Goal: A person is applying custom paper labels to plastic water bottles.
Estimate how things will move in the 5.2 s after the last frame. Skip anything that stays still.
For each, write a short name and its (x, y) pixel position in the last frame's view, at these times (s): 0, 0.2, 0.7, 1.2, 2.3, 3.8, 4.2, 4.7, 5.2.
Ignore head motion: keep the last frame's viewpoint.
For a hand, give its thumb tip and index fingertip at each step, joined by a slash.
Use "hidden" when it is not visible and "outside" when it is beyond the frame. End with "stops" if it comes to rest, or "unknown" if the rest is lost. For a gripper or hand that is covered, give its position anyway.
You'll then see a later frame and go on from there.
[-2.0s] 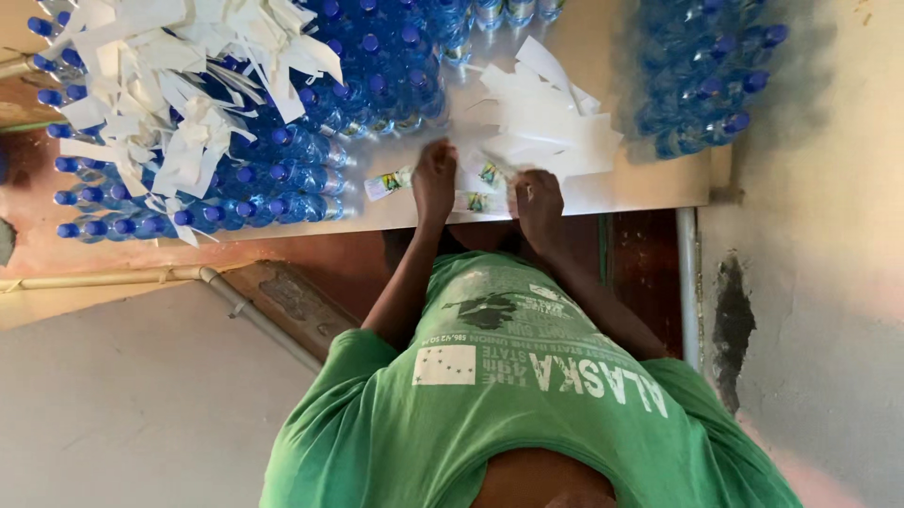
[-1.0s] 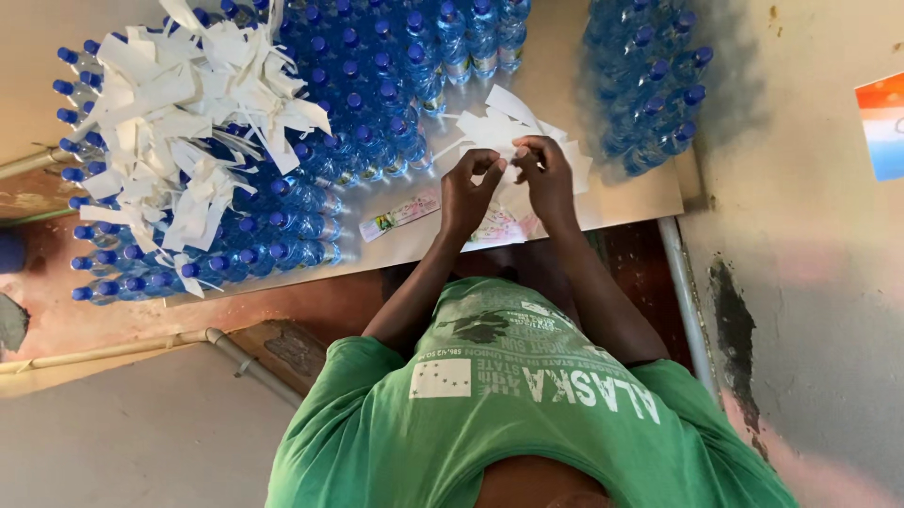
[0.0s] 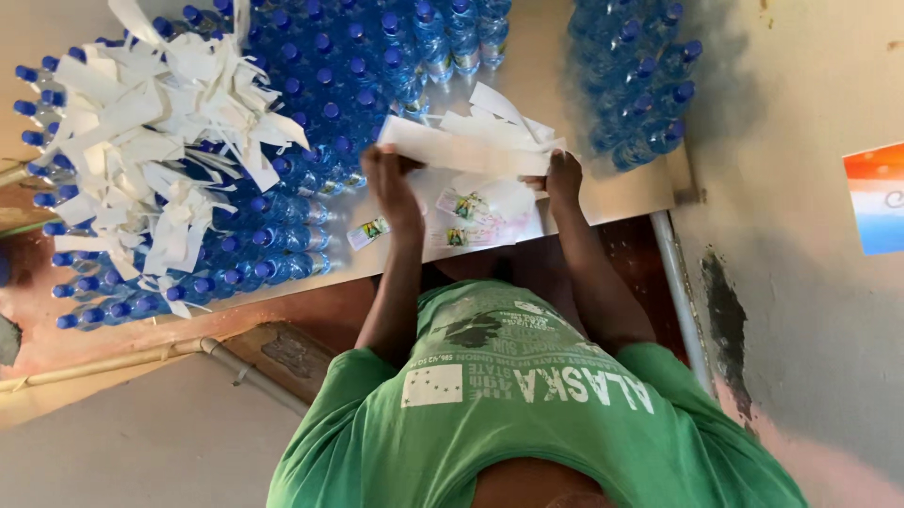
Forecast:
pink printed photo label: (449, 147) (435, 157) (627, 217) (657, 187) (544, 199) (539, 203) (526, 202) (486, 185) (499, 192)
clear water bottle with blue cap: hidden hidden (613, 132) (567, 141) (492, 128) (496, 150) (495, 150) (451, 143) (453, 150)
left hand: (392, 150)/(391, 151) (413, 138)/(414, 140) (624, 153)/(604, 112) (575, 135)/(554, 117) (496, 205)/(480, 114) (493, 206)/(495, 130) (487, 160)/(504, 137) (424, 134)/(470, 126) (419, 142)/(472, 134)
right hand: (564, 143)/(553, 151) (537, 165)/(569, 149) (608, 221)/(628, 201) (642, 188)/(658, 166) (554, 186)/(568, 203) (547, 193)/(557, 198) (541, 190)/(539, 171) (547, 202)/(550, 195) (520, 180)/(516, 190)

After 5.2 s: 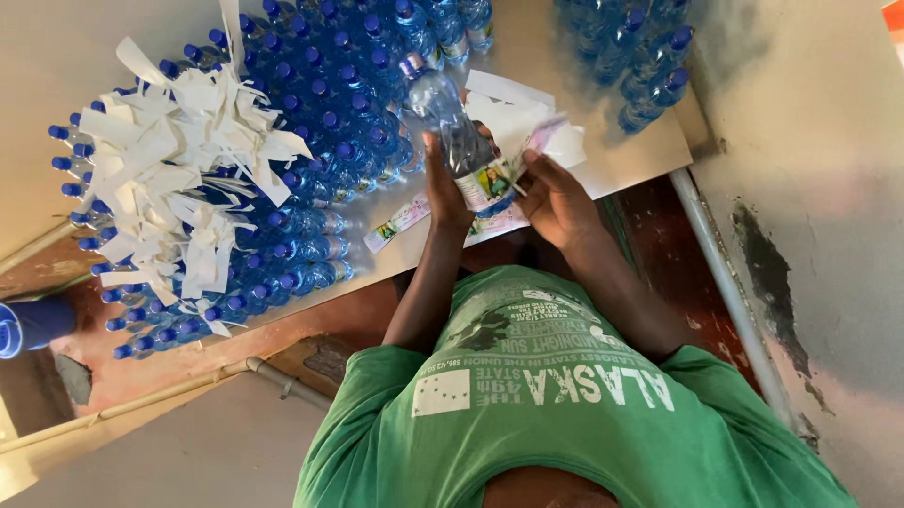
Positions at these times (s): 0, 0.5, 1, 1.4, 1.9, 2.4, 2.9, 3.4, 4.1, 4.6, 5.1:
pink printed photo label: (508, 169) (501, 160) (533, 105) (541, 97) (615, 99) (553, 105) (553, 102) (547, 102) (546, 113) (514, 132) (499, 139)
clear water bottle with blue cap: (456, 135) (441, 128) (443, 130) (441, 123) (441, 126) (435, 126) (437, 124) (437, 127) (433, 132) (420, 145) (409, 132)
left hand: (422, 132)/(473, 116) (422, 127)/(424, 117) (434, 139)/(427, 119) (483, 172)/(433, 106) (469, 175)/(436, 109) (474, 177)/(443, 106) (475, 172)/(446, 105) (478, 173)/(443, 108) (463, 174)/(431, 113) (396, 152)/(429, 112) (361, 141)/(415, 94)
right hand: (528, 153)/(525, 164) (494, 179)/(500, 161) (506, 123)/(542, 100) (518, 118)/(561, 83) (573, 121)/(640, 79) (528, 128)/(576, 71) (528, 126)/(572, 71) (522, 130)/(560, 83) (537, 121)/(559, 107) (515, 130)/(520, 126) (509, 144)/(517, 132)

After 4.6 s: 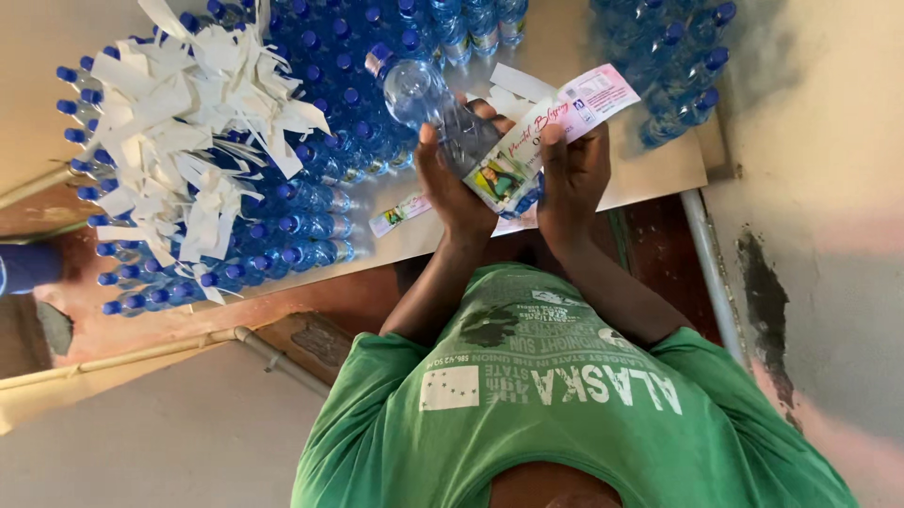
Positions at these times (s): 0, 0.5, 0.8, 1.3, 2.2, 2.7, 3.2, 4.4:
pink printed photo label: (551, 130) (534, 136) (529, 146) (487, 181) (467, 191) (459, 180) (503, 119) hidden
clear water bottle with blue cap: (452, 131) (442, 116) (427, 128) (420, 147) (397, 165) (401, 142) (516, 101) hidden
left hand: (427, 135)/(466, 98) (393, 119)/(453, 78) (375, 139)/(439, 88) (356, 165)/(431, 104) (360, 163)/(432, 150) (377, 132)/(439, 114) (481, 116)/(475, 90) (426, 211)/(425, 204)
right hand: (554, 128)/(558, 124) (544, 142)/(553, 131) (578, 119)/(582, 126) (500, 130)/(499, 138) (483, 151)/(489, 143) (457, 187)/(465, 127) (474, 140)/(503, 106) (476, 230)/(480, 223)

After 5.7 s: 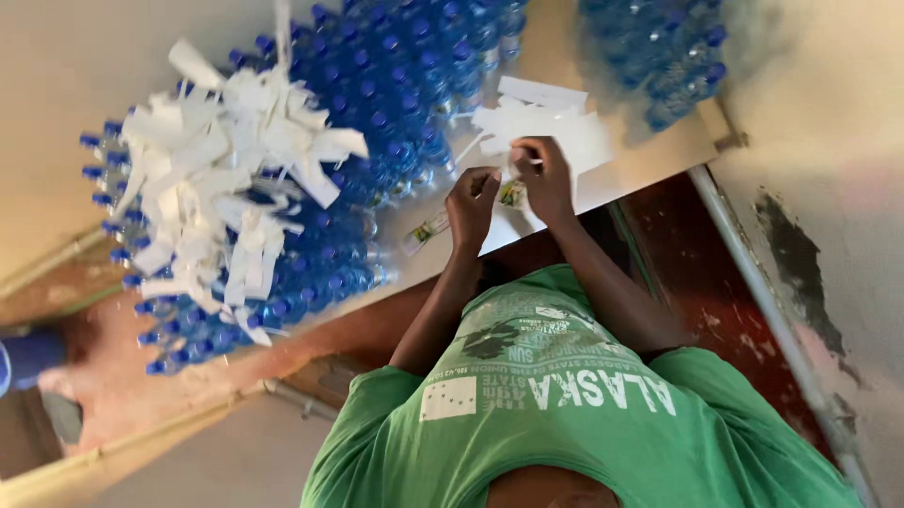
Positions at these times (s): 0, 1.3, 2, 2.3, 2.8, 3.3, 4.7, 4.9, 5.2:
pink printed photo label: (511, 186) (648, 159) (659, 97) (645, 84) (606, 162) (587, 166) (575, 168) (573, 164) (551, 127)
clear water bottle with blue cap: hidden (645, 69) (540, 75) (514, 82) (509, 90) (510, 93) (511, 105) (507, 106) (466, 101)
left hand: (493, 170)/(494, 165) (660, 76)/(633, 54) (519, 72)/(550, 64) (513, 109)/(520, 70) (498, 142)/(501, 77) (512, 167)/(494, 78) (521, 180)/(507, 86) (519, 184)/(502, 91) (451, 104)/(484, 94)
right hand: (513, 148)/(512, 139) (680, 145)/(698, 134) (636, 121)/(648, 89) (638, 119)/(612, 79) (576, 140)/(590, 160) (562, 143)/(565, 162) (560, 170)/(575, 147) (570, 172)/(585, 151) (604, 118)/(612, 111)

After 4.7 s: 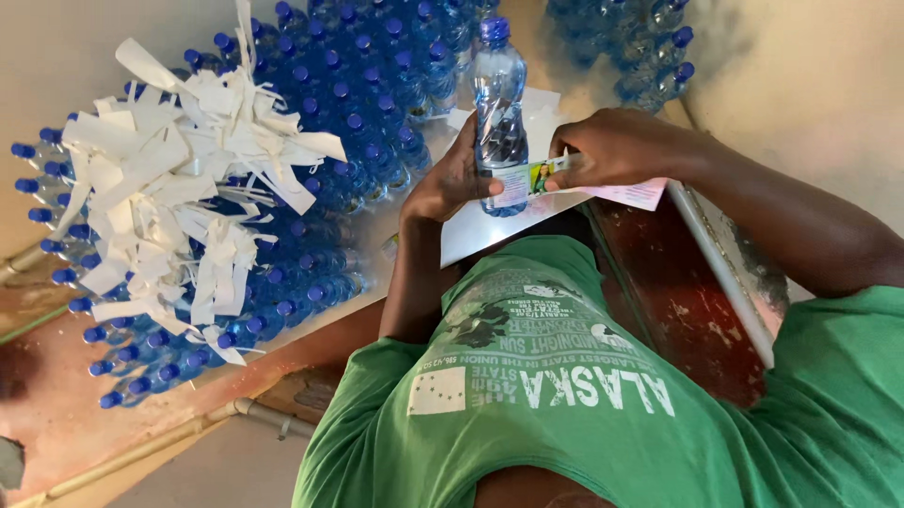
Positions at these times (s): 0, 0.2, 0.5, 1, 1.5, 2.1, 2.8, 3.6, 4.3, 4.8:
pink printed photo label: (565, 179) (561, 176) (540, 139) (501, 167) (500, 140) (524, 128) (530, 126) (505, 122) (492, 171) (485, 187)
clear water bottle with blue cap: (499, 119) (496, 119) (455, 113) (438, 119) (439, 127) (449, 113) (448, 118) (443, 106) (427, 136) (419, 150)
left hand: (512, 194)/(493, 99) (510, 198)/(487, 103) (438, 119)/(470, 107) (415, 114)/(456, 118) (399, 129)/(456, 114) (412, 110)/(461, 97) (394, 118)/(456, 86) (385, 120)/(450, 83) (384, 150)/(443, 119) (374, 164)/(436, 137)
right hand: (550, 182)/(562, 158) (559, 184)/(570, 161) (593, 130)/(598, 123) (531, 152)/(545, 141) (533, 95)/(537, 103) (552, 98)/(573, 87) (556, 86)/(576, 88) (487, 162)/(549, 84) (515, 137)/(517, 146) (489, 143)/(492, 143)

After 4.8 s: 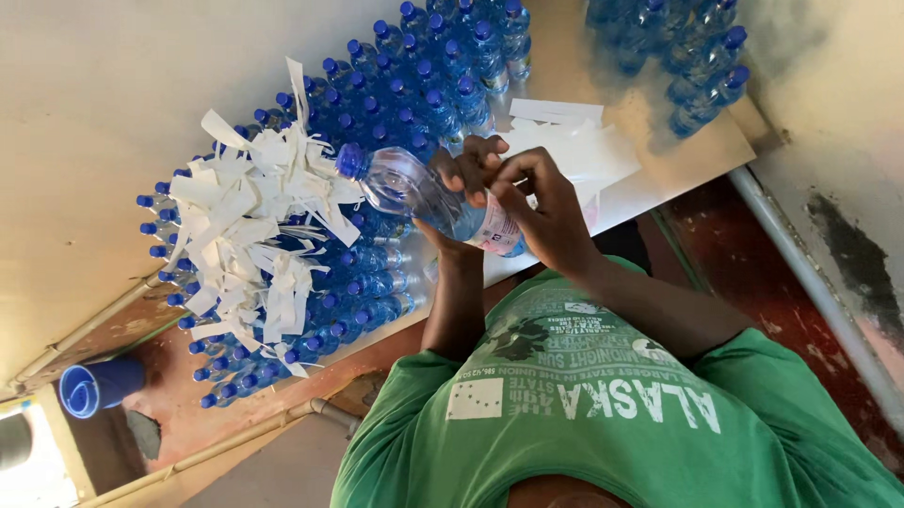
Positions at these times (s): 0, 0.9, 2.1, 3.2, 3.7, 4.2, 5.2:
clear water bottle with blue cap: (429, 198) (513, 94) (469, 103) stops
pink printed photo label: hidden (532, 218) (537, 209) (532, 188) (528, 179) (433, 172) (465, 174)
white label backing strip: hidden hidden hidden hidden (550, 171) (552, 151) hidden
left hand: (394, 209)/(451, 179) (522, 108)/(505, 69) (478, 226)/(473, 217) (526, 175)/(528, 175) (519, 175)/(521, 172) (409, 176)/(410, 174) (445, 176)/(447, 174)
right hand: (497, 185)/(503, 182) (553, 218)/(549, 221) (537, 230)/(542, 231) (537, 168)/(531, 160) (548, 158)/(539, 169) (558, 150)/(569, 128) (500, 180)/(503, 161)

